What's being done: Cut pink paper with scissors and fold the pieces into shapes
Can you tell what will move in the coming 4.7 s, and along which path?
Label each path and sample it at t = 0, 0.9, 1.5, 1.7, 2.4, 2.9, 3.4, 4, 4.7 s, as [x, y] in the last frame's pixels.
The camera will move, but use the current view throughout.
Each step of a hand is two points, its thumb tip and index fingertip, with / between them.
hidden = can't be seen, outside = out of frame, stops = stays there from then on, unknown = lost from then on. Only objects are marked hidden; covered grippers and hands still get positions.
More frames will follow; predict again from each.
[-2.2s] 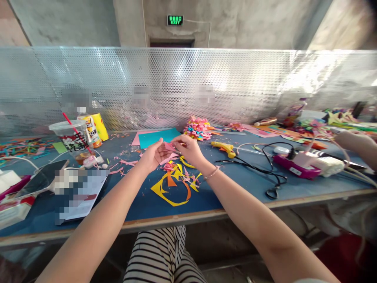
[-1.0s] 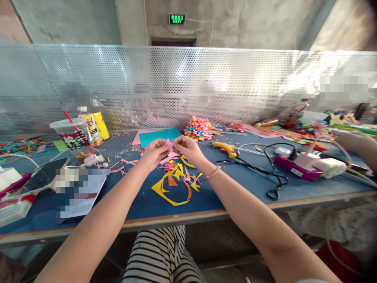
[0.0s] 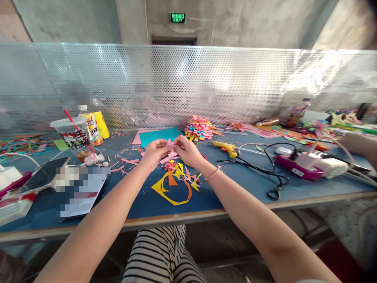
left hand: [173, 146]/[170, 143] [171, 144]/[168, 142] [168, 142]/[165, 141] [166, 141]/[164, 141] [172, 146]/[170, 144] [164, 138]/[169, 146] [167, 144]/[166, 141] [169, 143]/[167, 141] [170, 145]/[168, 141]
right hand: [176, 147]/[175, 145] [176, 145]/[174, 146] [176, 147]/[168, 144] [175, 149]/[167, 145] [171, 146]/[174, 153] [173, 146]/[179, 152] [174, 146]/[172, 146] [174, 143]/[174, 142] [174, 143]/[174, 144]

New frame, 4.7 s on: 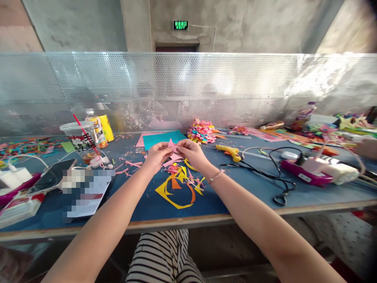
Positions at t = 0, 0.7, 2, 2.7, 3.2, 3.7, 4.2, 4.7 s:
left hand: [174, 148]/[172, 145] [176, 149]/[172, 147] [173, 148]/[171, 146] [170, 147]/[167, 145] [171, 146]/[168, 145] [176, 152]/[174, 150] [176, 150]/[174, 151] [174, 148]/[173, 153]
right hand: [178, 147]/[178, 147] [179, 151]/[178, 149] [179, 150]/[173, 150] [177, 154]/[170, 151] [178, 149]/[175, 152] [175, 151]/[180, 158] stops

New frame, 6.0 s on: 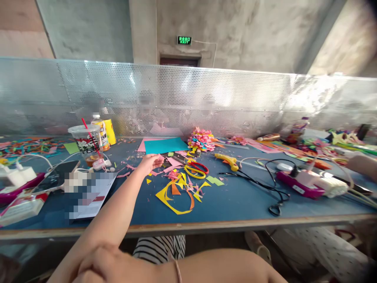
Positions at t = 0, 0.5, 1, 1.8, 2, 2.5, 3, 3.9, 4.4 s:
small folded pink paper piece: [158, 161] [158, 162] [158, 161] [167, 158] [167, 159] [168, 158] [167, 155] stops
left hand: [160, 156]/[160, 157] [162, 157]/[162, 158] [162, 157]/[162, 158] [170, 161]/[168, 159] [168, 160]/[167, 160] [169, 159]/[168, 158] [166, 150]/[167, 155] [167, 154]/[167, 153] [168, 153]/[167, 153]
right hand: outside [95, 261]/[90, 246] unknown

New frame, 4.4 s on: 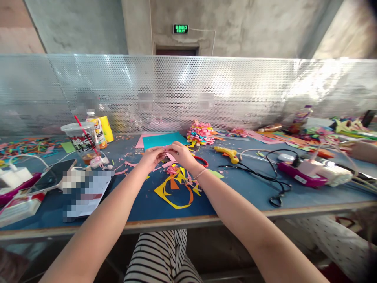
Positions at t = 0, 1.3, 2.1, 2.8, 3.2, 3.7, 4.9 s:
left hand: [165, 148]/[165, 148] [168, 150]/[167, 147] [167, 148]/[167, 148] [167, 145]/[163, 141] [166, 145]/[162, 143] [166, 147]/[162, 144] [168, 148]/[166, 145]
right hand: [169, 151]/[165, 151] [169, 147]/[169, 149] [169, 147]/[169, 149] [170, 144]/[172, 142] [168, 145]/[169, 141] [168, 146]/[169, 143] [170, 146]/[169, 148]

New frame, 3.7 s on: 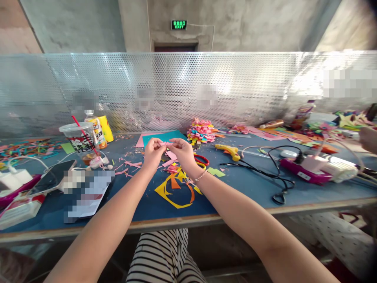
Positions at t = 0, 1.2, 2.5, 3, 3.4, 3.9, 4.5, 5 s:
small folded pink paper piece: [167, 144] [167, 147] [168, 149] [166, 148] [154, 153] [154, 157] [153, 157] hidden
left hand: [166, 146]/[162, 143] [168, 147]/[166, 144] [167, 147]/[166, 148] [163, 144]/[166, 146] [154, 153]/[154, 148] [153, 158]/[152, 154] [149, 157]/[152, 152] [159, 151]/[160, 149]
right hand: [168, 145]/[169, 141] [170, 145]/[170, 147] [171, 146]/[171, 152] [171, 147]/[174, 153] [177, 143]/[178, 150] [182, 157]/[179, 153] [179, 157]/[176, 153] [174, 153]/[172, 155]

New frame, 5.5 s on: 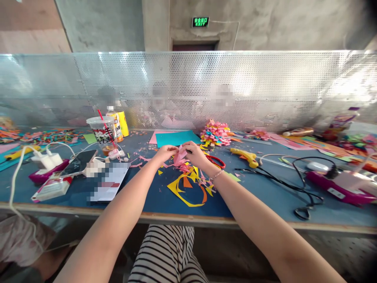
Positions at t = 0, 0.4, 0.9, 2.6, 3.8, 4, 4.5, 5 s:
left hand: [179, 151]/[179, 150] [177, 150]/[174, 150] [178, 147]/[176, 147] [178, 146]/[177, 145] [174, 141]/[175, 144] [175, 141]/[175, 143] [179, 143]/[179, 143] [179, 142]/[179, 143]
right hand: [187, 153]/[180, 154] [186, 148]/[184, 145] [185, 150]/[184, 149] [189, 147]/[188, 147] [183, 154]/[172, 147] [180, 156]/[173, 147] [180, 148]/[180, 151] [181, 151]/[182, 150]

